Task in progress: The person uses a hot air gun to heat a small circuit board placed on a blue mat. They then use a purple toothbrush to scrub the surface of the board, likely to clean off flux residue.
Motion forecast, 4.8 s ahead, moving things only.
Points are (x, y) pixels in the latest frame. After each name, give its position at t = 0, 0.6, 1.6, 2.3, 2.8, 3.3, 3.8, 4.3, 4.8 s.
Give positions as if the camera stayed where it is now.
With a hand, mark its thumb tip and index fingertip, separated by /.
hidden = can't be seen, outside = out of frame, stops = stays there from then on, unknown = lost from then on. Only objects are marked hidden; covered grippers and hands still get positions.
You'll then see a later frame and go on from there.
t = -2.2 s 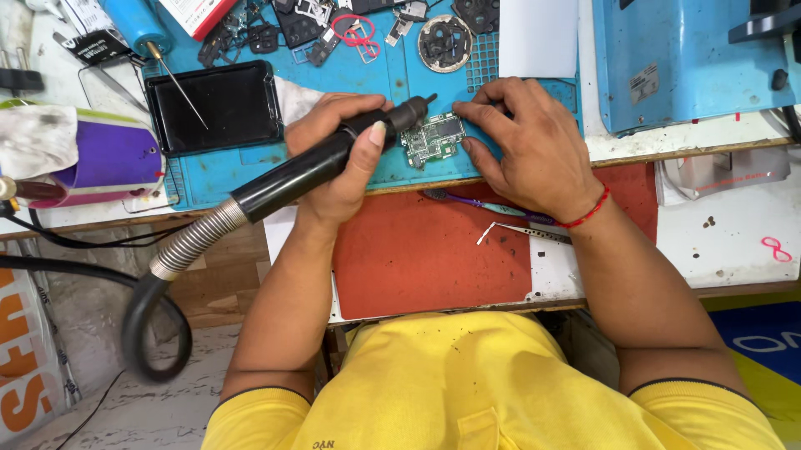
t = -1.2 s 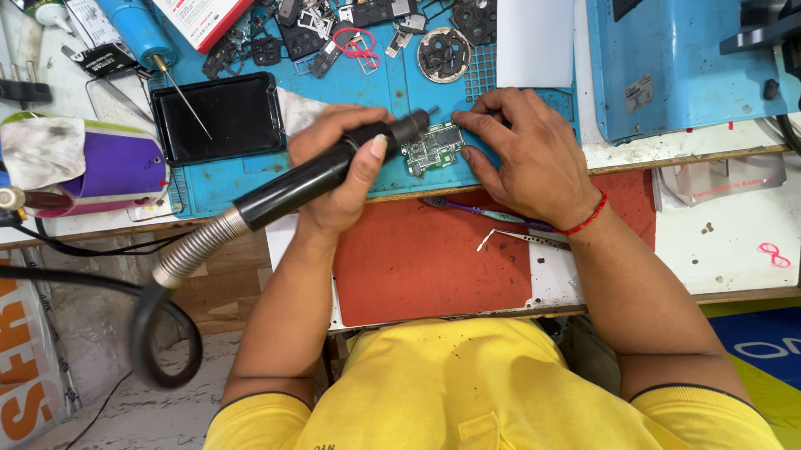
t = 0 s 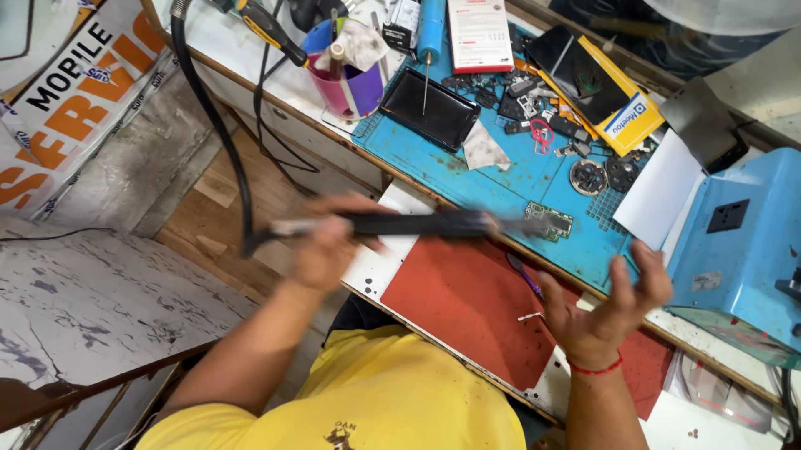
black hot air gun: (400, 225) (248, 32) (300, 22) stops
purple toothbrush: (532, 285) (532, 285) (532, 285) (549, 295) (582, 295) (577, 266) (566, 261) (565, 248) (550, 267)
left hand: (337, 225)/(358, 204) (221, 56)/(221, 20) (282, 85)/(293, 57) (519, 233)/(527, 195) (541, 242)/(542, 203) (541, 239)/(542, 201) (546, 241)/(547, 203) stops
right hand: (541, 268)/(608, 247) (527, 270)/(569, 242) (552, 252)/(582, 232) (560, 317)/(575, 303) (587, 324)/(594, 293) (590, 290)/(597, 266) (569, 303)/(576, 260) (569, 290)/(575, 250) (578, 296)/(581, 257)

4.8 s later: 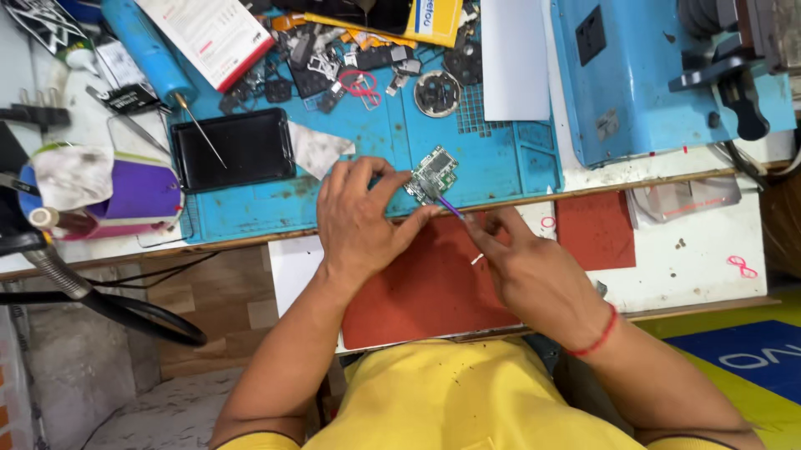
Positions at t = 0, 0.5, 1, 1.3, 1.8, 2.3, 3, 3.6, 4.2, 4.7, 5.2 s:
purple toothbrush: (459, 216) (461, 213) (453, 196) (472, 185) (468, 169) (443, 207) (478, 187) (469, 217) (484, 188) (475, 198) (460, 204)
left hand: (432, 207)/(405, 175) (430, 206)/(400, 177) (429, 208)/(399, 180) (430, 208)/(396, 179) (430, 209)/(395, 164) (430, 215)/(390, 159) (430, 214)/(395, 167) (428, 215)/(399, 182) (426, 217)/(400, 188) (433, 216)/(410, 186) (429, 210)/(406, 180)
right hand: (494, 239)/(471, 202) (495, 241)/(470, 202) (500, 234)/(473, 202) (494, 229)/(475, 192) (491, 231)/(472, 193) (480, 242)/(449, 202) (490, 234)/(475, 197) (486, 234)/(465, 201) (495, 245)/(477, 208) (507, 253)/(484, 215) (501, 247)/(474, 207)

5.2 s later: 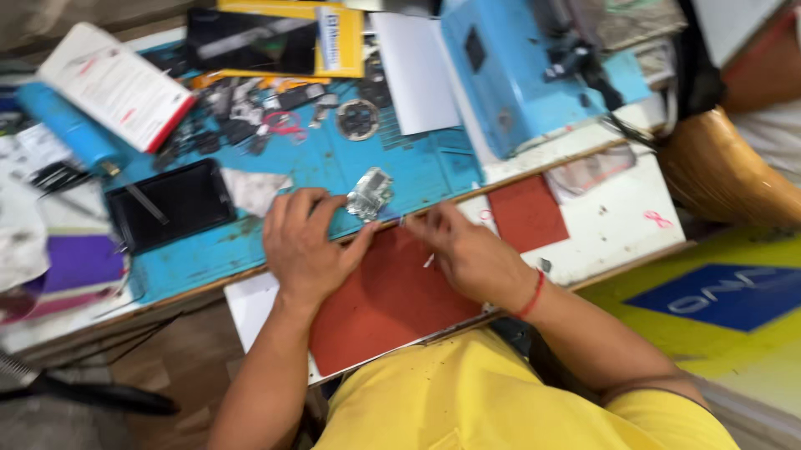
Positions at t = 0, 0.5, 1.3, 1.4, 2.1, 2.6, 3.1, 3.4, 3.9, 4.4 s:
purple toothbrush: (400, 221) (398, 234) (404, 191) (400, 221) (403, 197) (396, 223) (406, 237) (392, 214) (393, 225) (404, 214)
right hand: (443, 253)/(411, 221) (433, 244)/(406, 215) (431, 232)/(406, 208) (430, 239)/(405, 215) (435, 240)/(406, 213) (431, 230)/(401, 207) (431, 244)/(402, 219) (429, 236)/(406, 213) (425, 236)/(401, 213) (437, 232)/(413, 213)

